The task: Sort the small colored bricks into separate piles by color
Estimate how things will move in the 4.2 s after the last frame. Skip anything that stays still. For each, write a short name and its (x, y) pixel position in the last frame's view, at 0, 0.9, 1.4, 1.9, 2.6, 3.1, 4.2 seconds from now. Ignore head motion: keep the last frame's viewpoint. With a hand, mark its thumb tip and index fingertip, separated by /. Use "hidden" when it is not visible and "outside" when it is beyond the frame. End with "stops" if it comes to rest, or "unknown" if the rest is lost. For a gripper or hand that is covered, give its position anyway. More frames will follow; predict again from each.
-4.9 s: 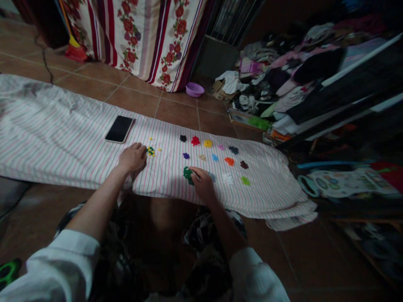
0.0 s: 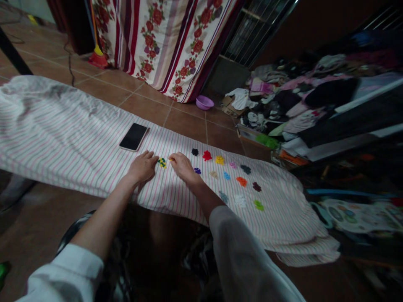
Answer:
small yellow brick: (169, 159) (197, 158) (228, 162) hidden hidden hidden hidden
right hand: (172, 161)/(168, 160) (200, 162)/(196, 159) (229, 165)/(227, 161) unknown

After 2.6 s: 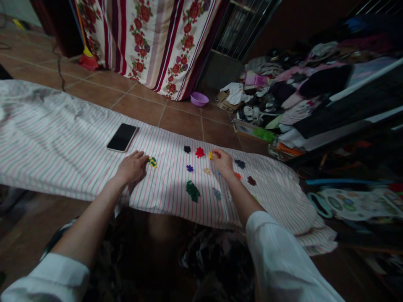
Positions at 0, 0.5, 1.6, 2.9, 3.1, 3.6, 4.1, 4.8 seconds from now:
small yellow brick: hidden hidden (158, 163) (217, 158) (217, 156) hidden hidden hidden
right hand: (214, 155)/(210, 152) (164, 161)/(158, 161) (161, 165)/(158, 165) (220, 160)/(218, 158) (219, 160)/(217, 156) (218, 158)/(215, 157) (218, 158)/(215, 157) (183, 158)/(179, 157)

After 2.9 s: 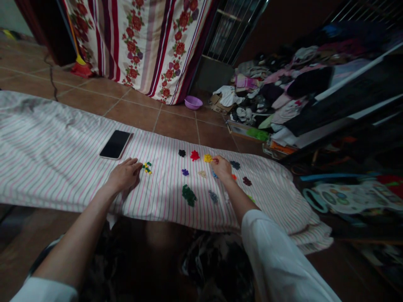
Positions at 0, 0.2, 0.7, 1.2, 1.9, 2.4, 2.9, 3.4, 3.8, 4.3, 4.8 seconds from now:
small yellow brick: hidden hidden hidden hidden hidden hidden (149, 170) (151, 169) (153, 166) (208, 155) (209, 158)
left hand: (137, 169)/(143, 168) (137, 169)/(143, 168) (138, 170)/(143, 168) (139, 169)/(142, 167) (137, 169)/(142, 167) (136, 172)/(144, 168) (136, 170)/(141, 171) (140, 163)/(139, 164) stops
right hand: (214, 162)/(212, 160) (213, 162)/(211, 159) (212, 160)/(209, 159) (212, 160)/(209, 159) (177, 162)/(173, 161) (149, 173)/(148, 170) (152, 172)/(149, 169) (153, 170)/(151, 169) (154, 168)/(152, 167) (206, 156)/(205, 154) (210, 158)/(209, 157)

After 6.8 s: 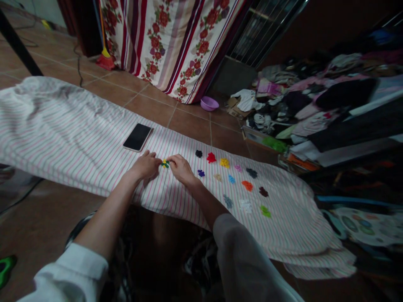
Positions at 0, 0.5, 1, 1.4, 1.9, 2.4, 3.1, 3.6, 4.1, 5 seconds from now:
small yellow brick: hidden hidden hidden (164, 160) (166, 158) (179, 156) (231, 168) hidden hidden hidden
right hand: (172, 162)/(165, 161) (168, 162)/(162, 161) (167, 160)/(162, 160) (167, 161)/(163, 161) (167, 161)/(165, 160) (178, 159)/(178, 158) (232, 170)/(229, 168) (232, 169)/(227, 167) (231, 173)/(224, 173) (207, 164)/(200, 162)

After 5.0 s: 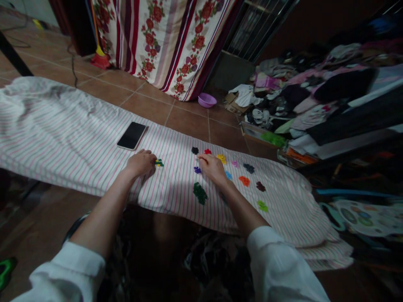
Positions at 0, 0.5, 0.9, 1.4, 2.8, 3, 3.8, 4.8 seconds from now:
small yellow brick: hidden hidden (157, 167) (164, 167) (227, 163) hidden hidden hidden
right hand: (202, 160)/(195, 159) (160, 170)/(159, 168) (159, 168)/(159, 168) (167, 170)/(164, 169) (231, 164)/(229, 163) (230, 164)/(228, 162) (232, 164)/(229, 158) (163, 163)/(157, 161)

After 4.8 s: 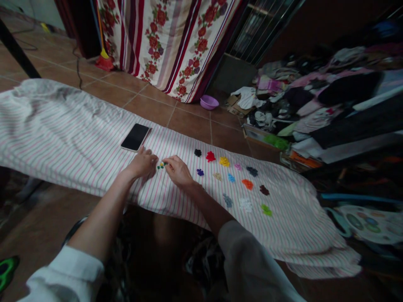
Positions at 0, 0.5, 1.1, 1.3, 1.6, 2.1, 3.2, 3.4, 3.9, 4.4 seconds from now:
small dark green brick: hidden (166, 164) (175, 169) (195, 173) (202, 186) hidden hidden hidden hidden hidden
left hand: (154, 161)/(158, 164) (153, 164)/(156, 166) (154, 163)/(157, 164) (155, 162)/(156, 164) (155, 162)/(157, 163) (159, 172)/(159, 169) (152, 174)/(154, 169) stops
right hand: (167, 165)/(160, 162) (168, 166)/(163, 160) (179, 171)/(173, 170) (196, 175)/(191, 173) (207, 187)/(202, 185) (196, 195)/(194, 190) (196, 196)/(193, 196) (196, 198)/(193, 196) (206, 194)/(204, 184) (202, 207)/(206, 194)

